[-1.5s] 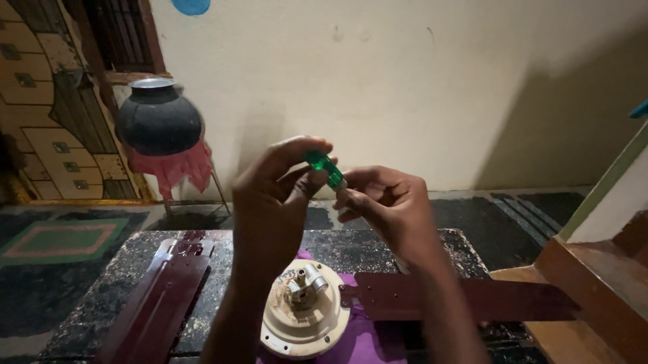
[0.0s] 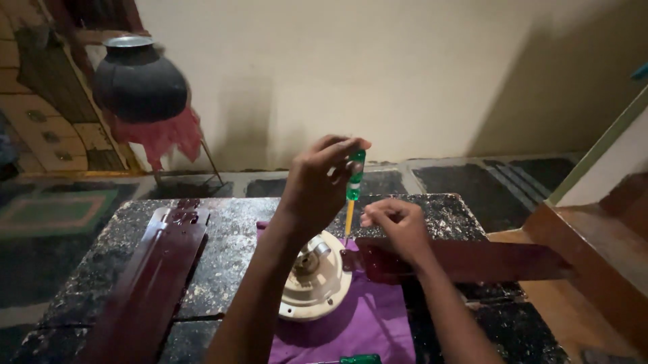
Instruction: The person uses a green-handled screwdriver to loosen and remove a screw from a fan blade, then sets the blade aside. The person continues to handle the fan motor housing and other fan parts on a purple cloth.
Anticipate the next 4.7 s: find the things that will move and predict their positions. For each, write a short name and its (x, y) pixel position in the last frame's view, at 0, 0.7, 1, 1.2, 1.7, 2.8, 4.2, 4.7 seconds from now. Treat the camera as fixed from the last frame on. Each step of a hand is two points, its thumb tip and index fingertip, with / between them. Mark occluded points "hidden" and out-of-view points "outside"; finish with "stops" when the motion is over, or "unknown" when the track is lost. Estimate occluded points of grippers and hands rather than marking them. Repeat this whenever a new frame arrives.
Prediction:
left hand: (357, 164)/(368, 146) (361, 166)/(367, 146) (361, 170)/(371, 150) (362, 169)/(372, 151) (357, 170)/(368, 152) (371, 174)/(370, 158) (373, 172)/(362, 145) (374, 176)/(366, 147)
right hand: (371, 211)/(366, 210) (349, 242)/(342, 234) (349, 242)/(343, 234) (349, 243)/(341, 236) (356, 234)/(346, 230) stops

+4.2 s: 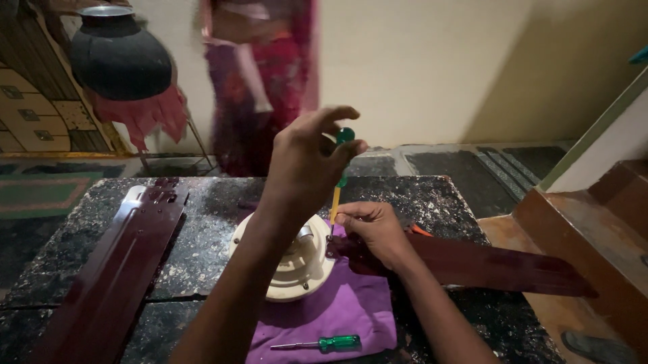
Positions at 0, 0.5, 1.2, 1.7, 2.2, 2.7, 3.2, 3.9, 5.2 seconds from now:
left hand: (364, 145)/(353, 116) (364, 150)/(357, 118) (365, 142)/(360, 114) (359, 142)/(362, 113) (362, 141)/(366, 120) (368, 145)/(361, 119) (363, 147)/(360, 116) (363, 143)/(360, 116) (359, 149)/(350, 118)

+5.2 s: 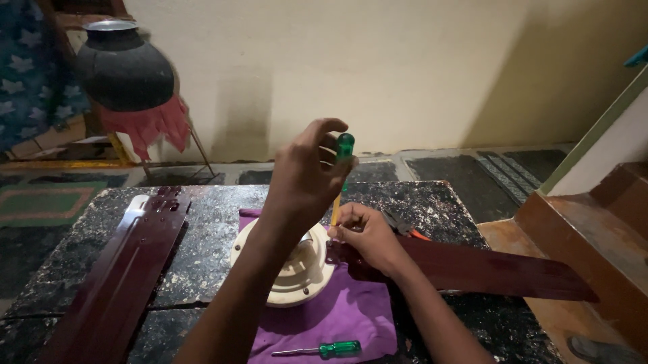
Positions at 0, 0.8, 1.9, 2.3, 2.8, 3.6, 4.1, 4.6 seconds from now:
left hand: (355, 158)/(346, 128) (347, 168)/(354, 124) (356, 164)/(356, 125) (351, 162)/(355, 123) (351, 161)/(353, 121) (342, 164)/(359, 123) (356, 159)/(361, 120) (352, 156)/(359, 118)

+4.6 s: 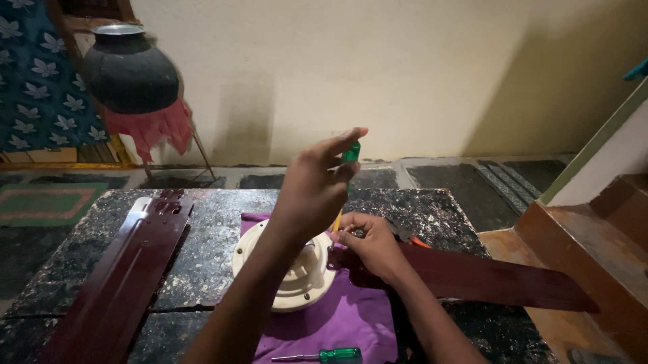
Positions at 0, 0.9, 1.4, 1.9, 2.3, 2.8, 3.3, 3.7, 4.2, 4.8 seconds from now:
left hand: (357, 163)/(364, 127) (368, 157)/(364, 128) (352, 163)/(358, 128) (360, 168)/(355, 138) (351, 166)/(351, 129) (358, 162)/(345, 132) (360, 164)/(353, 132) (358, 161)/(354, 124) (362, 155)/(355, 133) (365, 165)/(355, 138)

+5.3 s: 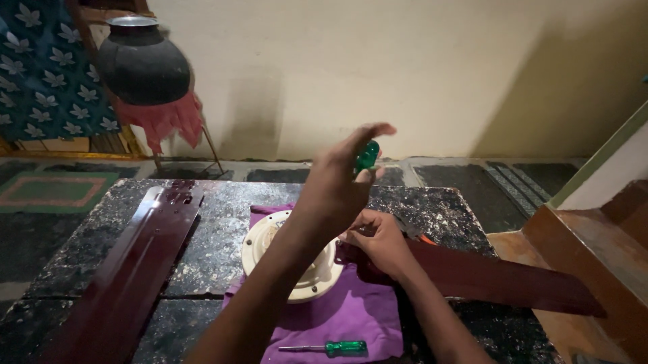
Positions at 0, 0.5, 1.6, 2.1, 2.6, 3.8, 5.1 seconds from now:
left hand: (381, 171)/(389, 129) (367, 166)/(386, 136) (370, 167)/(375, 126) (368, 165)/(364, 129) (372, 166)/(366, 132) (377, 165)/(378, 124) (364, 157)/(367, 120)

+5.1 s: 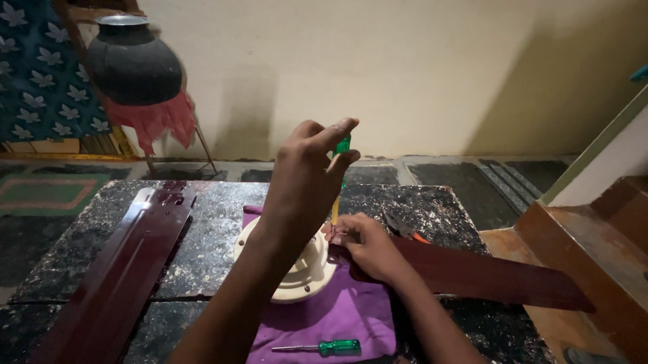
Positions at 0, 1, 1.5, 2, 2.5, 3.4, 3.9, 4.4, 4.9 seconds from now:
green-handled screwdriver with yellow shaft: (339, 187) (339, 192) (343, 196) (354, 200) (356, 199) (349, 199) stops
left hand: (355, 156)/(357, 119) (355, 154)/(355, 122) (362, 161)/(365, 135) (351, 181)/(379, 156) (353, 183)/(383, 166) (374, 166)/(366, 144) (361, 165)/(362, 146) (378, 170)/(372, 147) (373, 168)/(356, 150)
right hand: (338, 241)/(329, 234) (336, 261)/(331, 256) (340, 257)/(330, 255) (357, 240)/(337, 227) (341, 245)/(340, 248) (335, 244)/(333, 235) stops

